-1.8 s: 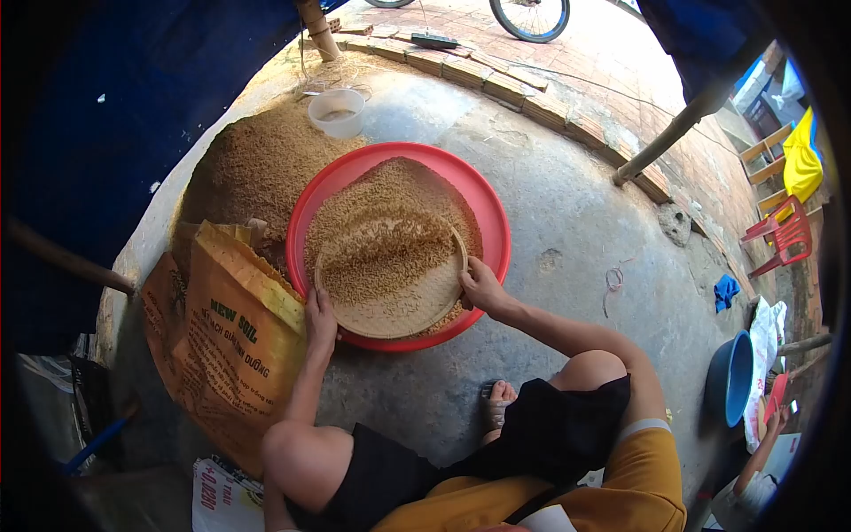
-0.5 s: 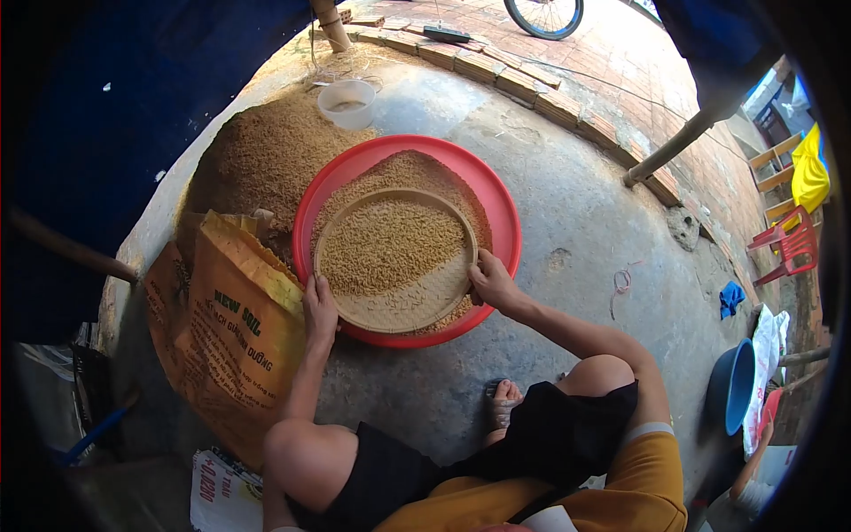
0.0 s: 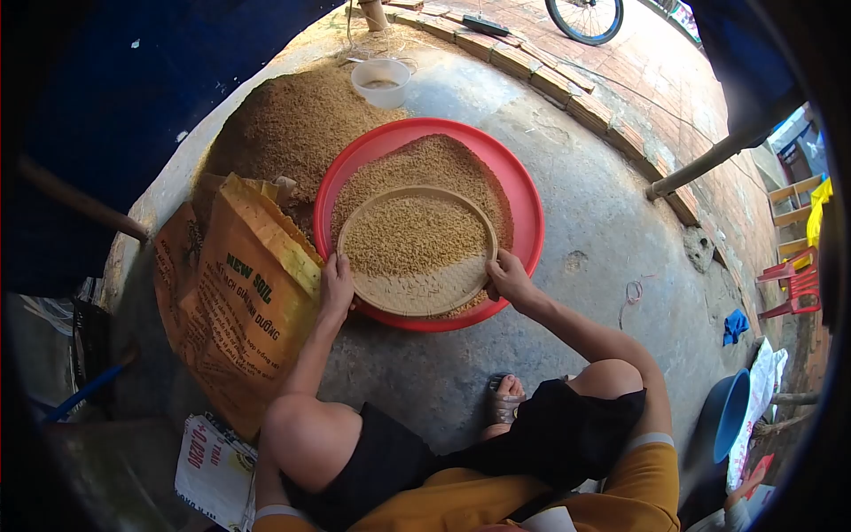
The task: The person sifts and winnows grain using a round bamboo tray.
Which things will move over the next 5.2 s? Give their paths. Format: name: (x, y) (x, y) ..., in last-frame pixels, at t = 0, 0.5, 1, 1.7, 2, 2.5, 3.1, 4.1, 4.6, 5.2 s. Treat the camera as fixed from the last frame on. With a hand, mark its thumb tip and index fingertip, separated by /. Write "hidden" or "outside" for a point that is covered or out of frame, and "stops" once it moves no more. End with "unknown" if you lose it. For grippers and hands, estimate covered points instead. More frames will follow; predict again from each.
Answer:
round bamboo tray: (418, 251) (421, 253) (422, 247) (411, 251) (425, 244) (417, 223) (421, 258) stops
left hand: (343, 254)/(348, 255) (345, 253)/(347, 252) (349, 251)/(352, 251) (339, 251)/(340, 247) (355, 243)/(353, 245) (335, 233)/(339, 218) (359, 263)/(360, 257) (363, 267)/(360, 259) stops
right hand: (489, 260)/(484, 260) (491, 258)/(486, 260) (493, 257)/(490, 258) (482, 269)/(479, 269) (494, 263)/(490, 262) (495, 250)/(493, 244) (487, 273)/(485, 277) (449, 226)/(443, 217) (425, 240)/(419, 225) (446, 241)/(435, 230)

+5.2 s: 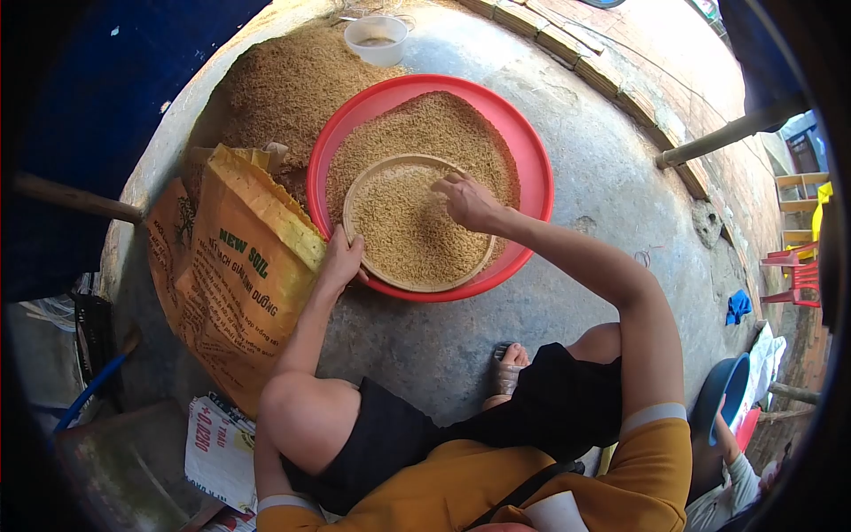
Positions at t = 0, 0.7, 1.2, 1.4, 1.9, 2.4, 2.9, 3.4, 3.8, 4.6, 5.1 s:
round bamboo tray: (420, 223) (419, 224) (419, 223) (419, 222) (407, 204) (419, 200) (421, 213) (423, 214) (420, 176) (424, 216) (420, 207)
left hand: (362, 235)/(358, 232) (361, 234)/(356, 233) (361, 234)/(357, 233) (360, 231)/(358, 233) (333, 215)/(338, 212) (335, 206)/(338, 205) (336, 218)/(345, 227) (344, 221)/(348, 227) (331, 197)/(334, 199) (342, 225)/(349, 237) (335, 210)/(339, 218)
right hand: (450, 205)/(438, 194) (418, 188)/(402, 176) (433, 210)/(418, 207) (482, 197)/(476, 193) (492, 212)/(487, 217) (496, 218)/(498, 218) (498, 216)/(498, 218) (500, 219)/(501, 221) (508, 198)/(507, 197) (502, 224)/(502, 228) (496, 215)/(493, 216)

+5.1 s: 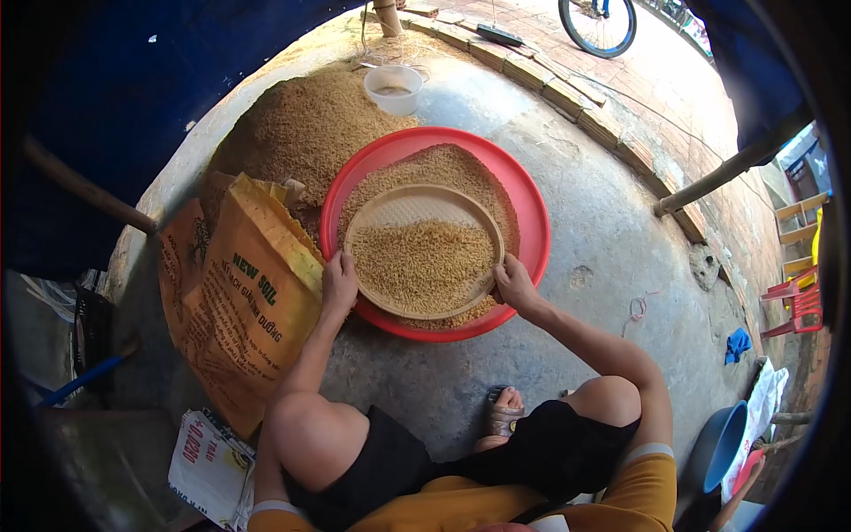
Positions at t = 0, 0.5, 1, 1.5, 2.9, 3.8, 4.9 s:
round bamboo tray: (424, 251) (424, 231) (426, 220) (427, 230) (423, 261) (420, 220) (423, 222)
left hand: (346, 248)/(349, 257) (341, 237)/(346, 242) (341, 232)/(345, 238) (342, 232)/(347, 239) (350, 261)/(355, 275) (329, 228)/(335, 232) (337, 237)/(342, 242)
right hand: (494, 262)/(492, 263) (501, 249)/(498, 247) (505, 249)/(505, 249) (502, 264)/(499, 259) (495, 269)/(492, 273) (502, 248)/(498, 241) (501, 257)/(500, 256)

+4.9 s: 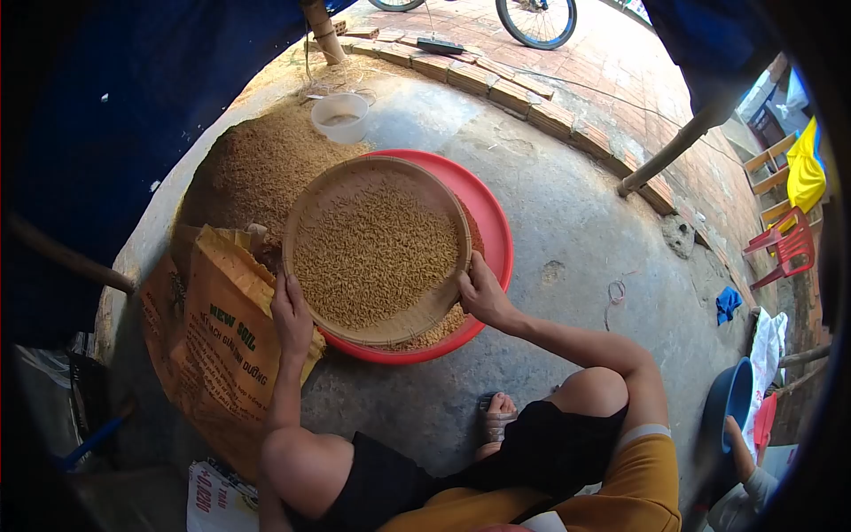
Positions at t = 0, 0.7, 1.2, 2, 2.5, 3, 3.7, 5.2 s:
round bamboo tray: (378, 250) (378, 236) (382, 260) (386, 282) (382, 278) (392, 286) (362, 269) (172, 330)
orange printed sack: (222, 342) (222, 342) (222, 342) (222, 342) (222, 342) (222, 342) (216, 352) (175, 394)
left hand: (298, 278)/(304, 282) (293, 272)/(297, 268) (303, 275)/(309, 277) (312, 286)/(315, 292) (306, 292)/(312, 295) (298, 286)/(295, 287) (234, 331)/(222, 308) (153, 406)/(137, 389)
right hand: (459, 272)/(460, 269) (463, 264)/(464, 259) (459, 275)/(455, 277) (453, 300)/(448, 292) (451, 296)/(448, 291) (457, 285)/(450, 296) (430, 265)/(437, 275) (211, 338)/(203, 312)

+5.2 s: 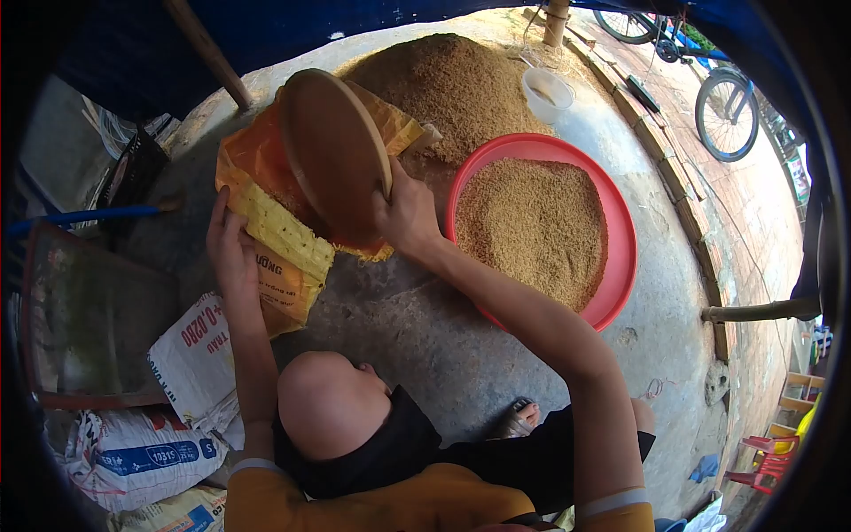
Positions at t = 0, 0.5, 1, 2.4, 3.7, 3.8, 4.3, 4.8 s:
round bamboo tray: (336, 157) (511, 114) (627, 187) (588, 262) (541, 251) (539, 255) (548, 223) (551, 235)
orange printed sack: (273, 219) (330, 202) (379, 208) (451, 216) stops
left hand: (241, 215)/(229, 187) (268, 197)/(260, 173) (352, 189)/(335, 158) (498, 300)/(499, 243) (498, 220)/(497, 212) (500, 236)/(499, 224) (465, 228)/(464, 220) (478, 221)/(474, 204)
right hand: (377, 192)/(385, 164) (560, 143)/(549, 142) (652, 215)/(657, 205) (618, 282)/(610, 279) (578, 282)/(560, 281) (576, 287)/(563, 287) (600, 285)/(600, 282) (589, 293)/(581, 302)

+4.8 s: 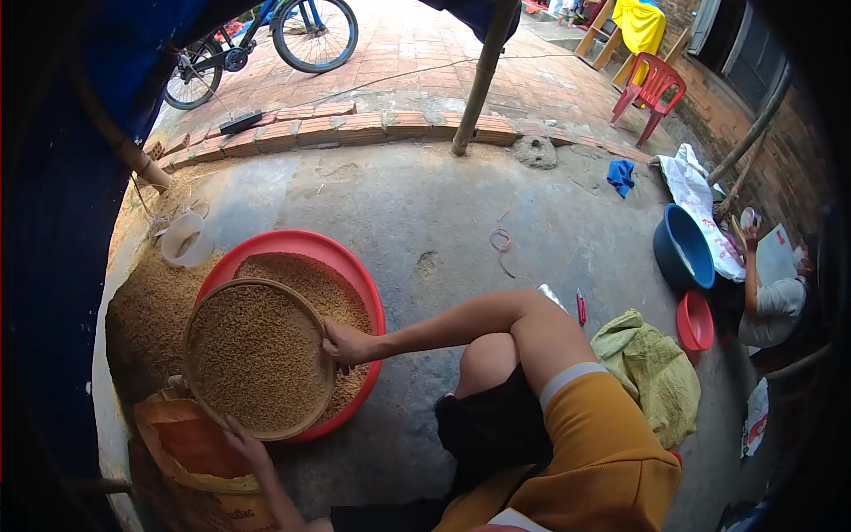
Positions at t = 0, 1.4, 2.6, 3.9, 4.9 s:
round bamboo tray: (259, 359) (261, 364) (278, 368) (287, 374) (292, 373)
left hand: (229, 419)/(221, 408) (225, 408)/(230, 400) (240, 409)/(248, 407) (247, 414)/(261, 411) (255, 408)/(262, 405)
right hand: (326, 340)/(333, 350) (310, 329)/(315, 338) (328, 339)/(330, 340) (337, 342)/(339, 350) (348, 350)/(352, 360)

